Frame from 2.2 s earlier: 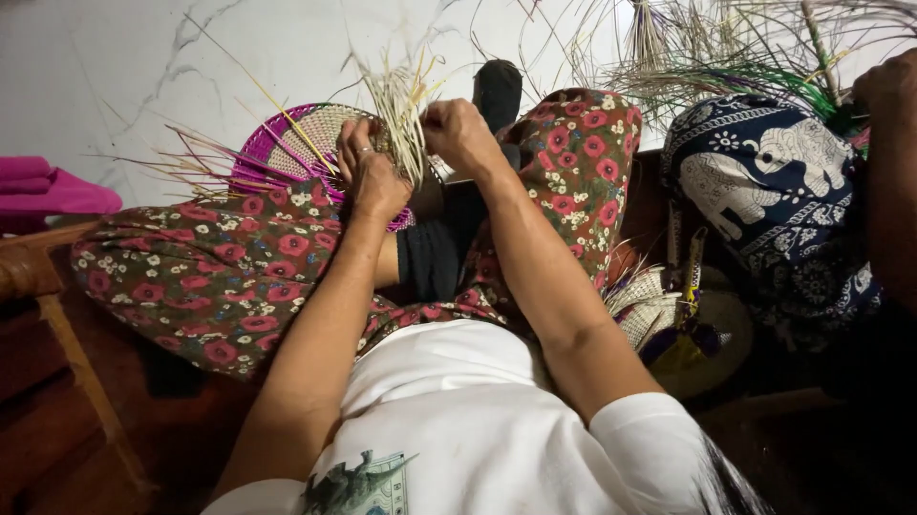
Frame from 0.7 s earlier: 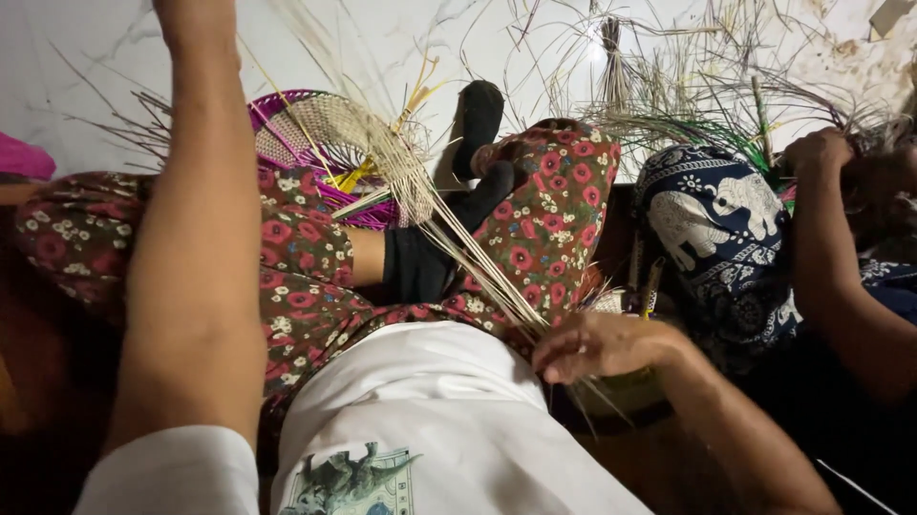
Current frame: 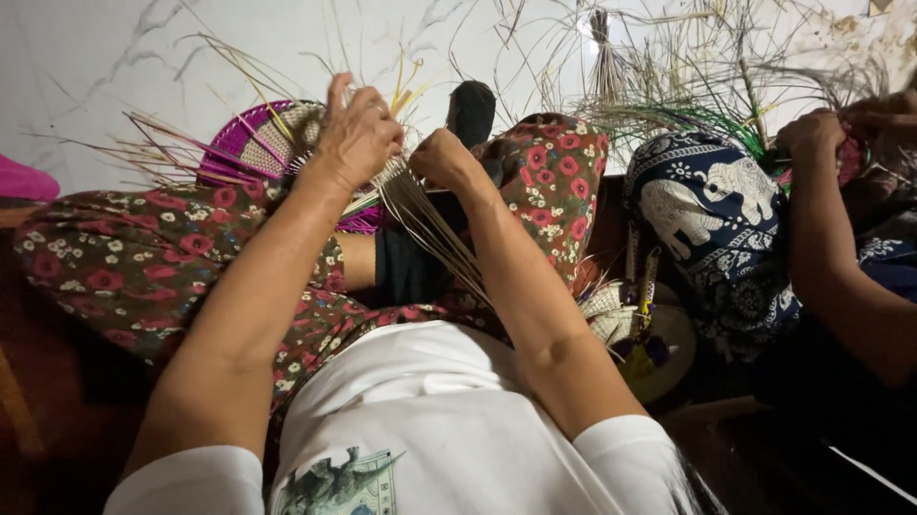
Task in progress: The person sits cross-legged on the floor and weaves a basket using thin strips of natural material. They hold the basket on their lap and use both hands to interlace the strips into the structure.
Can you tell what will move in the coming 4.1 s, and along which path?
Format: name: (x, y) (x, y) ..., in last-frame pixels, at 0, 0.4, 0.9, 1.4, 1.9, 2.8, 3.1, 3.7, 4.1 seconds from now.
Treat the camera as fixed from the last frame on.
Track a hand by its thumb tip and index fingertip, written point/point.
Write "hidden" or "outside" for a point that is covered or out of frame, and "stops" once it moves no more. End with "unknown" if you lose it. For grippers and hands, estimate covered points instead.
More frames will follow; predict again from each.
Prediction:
left hand: (399, 153)/(397, 147) (386, 141)/(378, 152) (383, 143)/(374, 150) (389, 146)/(385, 140) (375, 129)/(367, 130) (387, 143)/(377, 102) (394, 150)/(390, 140) (404, 164)/(399, 157) (406, 165)/(399, 161)
right hand: (423, 164)/(428, 163) (413, 169)/(412, 176) (408, 152)/(397, 147) (413, 174)/(408, 166) (411, 160)/(399, 150) (424, 120)/(423, 116) (540, 31)/(576, 20) (406, 159)/(418, 161) (409, 164)/(412, 163)

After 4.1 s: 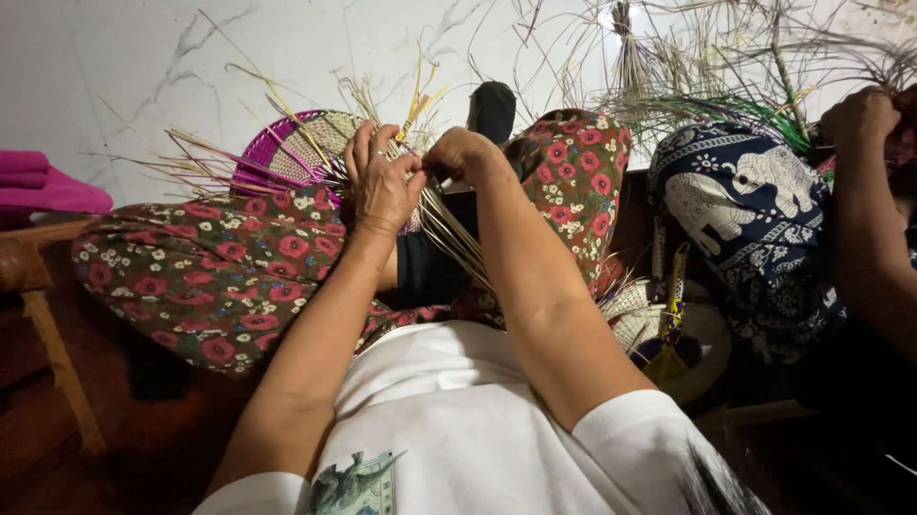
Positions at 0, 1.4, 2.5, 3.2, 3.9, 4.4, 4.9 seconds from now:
thin pale weaving strip: hidden (456, 163) hidden hidden hidden hidden (388, 283)
left hand: (423, 175)/(416, 171) (415, 166)/(411, 170) (409, 166)/(413, 123) (408, 166)/(410, 160) (408, 163)/(407, 138) (429, 140)/(427, 172) (386, 189)/(388, 186)
right hand: (427, 173)/(429, 172) (424, 163)/(423, 161) (486, 98)/(499, 87) (419, 161)/(420, 159) (427, 151)/(430, 151) (397, 149)/(376, 129) (420, 154)/(422, 152)

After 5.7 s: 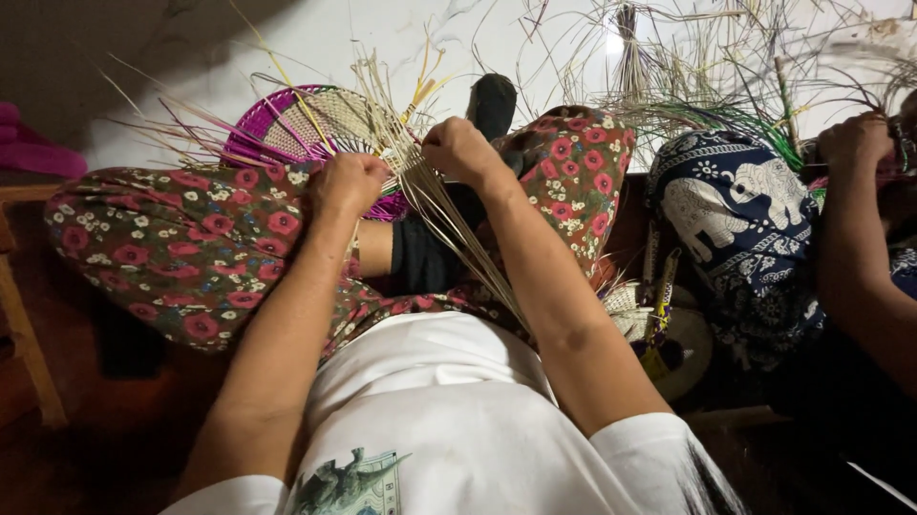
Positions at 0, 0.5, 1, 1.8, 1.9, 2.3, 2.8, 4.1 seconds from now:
cream and magenta woven basket with loose strands: (338, 133) (330, 121) (369, 142) (328, 138) (326, 134) stops
thin pale weaving strip: (383, 269) (383, 264) (383, 270) (382, 278) (372, 261) (365, 260) (358, 279) (352, 270)
left hand: (383, 172)/(390, 170) (403, 150)/(399, 157) (363, 109)/(367, 104) (381, 180)/(386, 176) (381, 182)/(386, 177) (378, 179)/(389, 172) (376, 180)/(383, 158) (368, 165)/(374, 168)
right hand: (422, 150)/(421, 148) (406, 146)/(415, 135) (481, 94)/(479, 89) (412, 152)/(416, 152) (415, 152)/(417, 154) (413, 154)/(415, 150) (401, 184)/(392, 146) (390, 178)/(392, 165)

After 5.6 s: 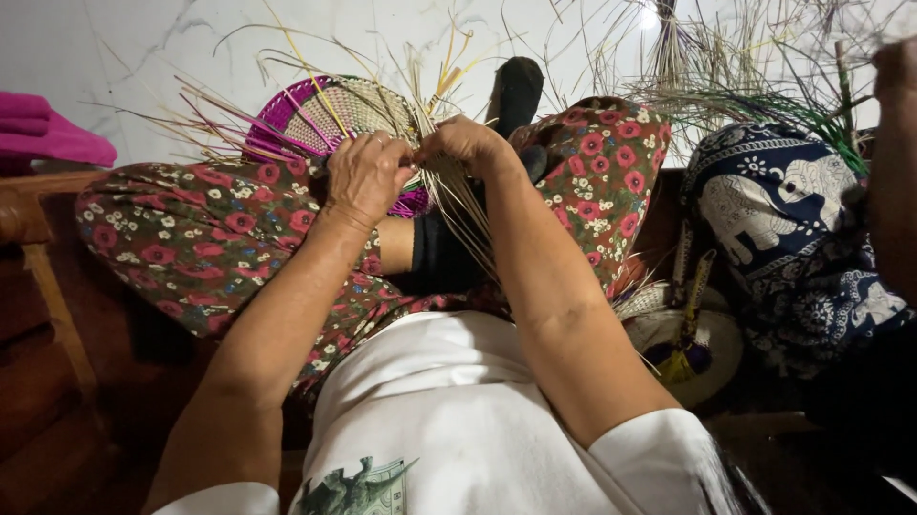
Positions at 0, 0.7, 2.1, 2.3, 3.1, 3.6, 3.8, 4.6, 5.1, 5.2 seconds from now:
cream and magenta woven basket with loose strands: (350, 120) (355, 121) (356, 136) (356, 139) (370, 130) (371, 131) (366, 136) (344, 142) (349, 132) (349, 131)
thin pale weaving strip: hidden hidden (332, 191) (283, 164) hidden hidden hidden hidden hidden hidden
left hand: (410, 172)/(406, 162) (408, 171)/(404, 171) (294, 204)/(283, 206) (199, 165)/(184, 156) (125, 215)/(143, 223) (120, 270)/(133, 272) (145, 300)/(155, 298) (387, 165)/(388, 166) (406, 163)/(414, 157) (409, 169)/(414, 162)
right hand: (417, 160)/(418, 150) (415, 158)/(416, 150) (446, 141)/(447, 148) (452, 145)/(451, 153) (456, 147)/(456, 149) (455, 147)/(457, 149) (462, 157)/(468, 155) (444, 141)/(444, 136) (435, 174)/(434, 168) (433, 166)/(436, 166)

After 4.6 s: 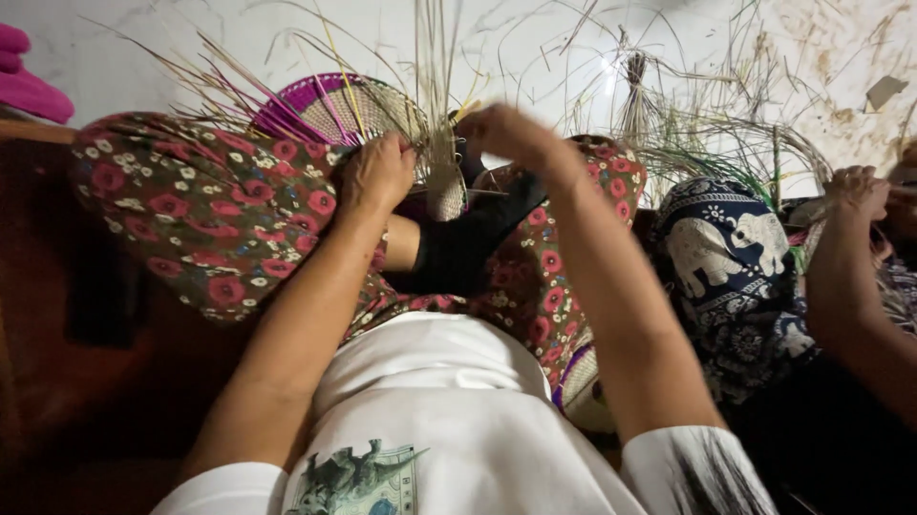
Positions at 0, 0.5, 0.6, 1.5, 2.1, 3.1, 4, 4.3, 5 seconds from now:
cream and magenta woven basket with loose strands: (364, 122) (368, 113) (368, 113) (358, 111) (359, 113) (364, 109) (365, 110) (495, 202) (377, 109)
left hand: (404, 151)/(402, 153) (420, 154)/(427, 149) (420, 160)/(425, 155) (414, 154)/(411, 150) (411, 153)/(407, 149) (401, 174)/(400, 162) (415, 164)/(417, 162) (527, 247)/(534, 247) (445, 160)/(446, 162)
right hand: (463, 138)/(462, 134) (445, 169)/(444, 163) (444, 161)/(447, 162) (432, 161)/(440, 166) (425, 170)/(441, 169) (409, 151)/(434, 153) (431, 173)/(434, 167) (529, 256)/(539, 254) (451, 177)/(465, 171)

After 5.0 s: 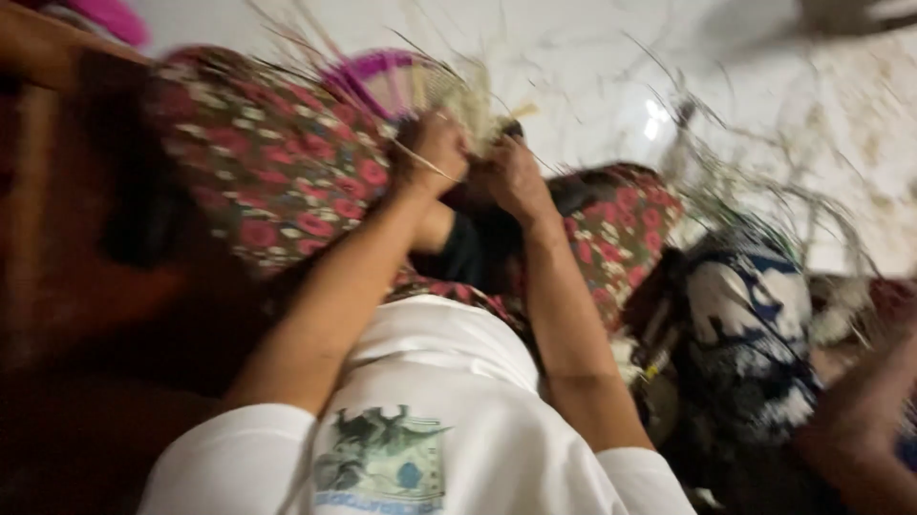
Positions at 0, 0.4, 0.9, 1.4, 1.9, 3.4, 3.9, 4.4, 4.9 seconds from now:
cream and magenta woven basket with loose strands: (407, 92) (362, 92) (359, 92) (357, 94) (354, 93) stops
left hand: (466, 152)/(467, 154) (421, 168)/(421, 150) (421, 156)/(409, 143) (425, 161)/(417, 134) (420, 160)/(412, 144) (427, 161)/(422, 122) (431, 164)/(410, 102) (433, 162)/(407, 103) (429, 162)/(420, 161)
right hand: (470, 170)/(483, 166) (448, 148)/(463, 155) (441, 168)/(441, 165) (443, 140)/(451, 139) (442, 170)/(437, 164) (443, 141)/(444, 132) (443, 154)/(443, 140) (446, 167)/(446, 162) (457, 171)/(458, 166)

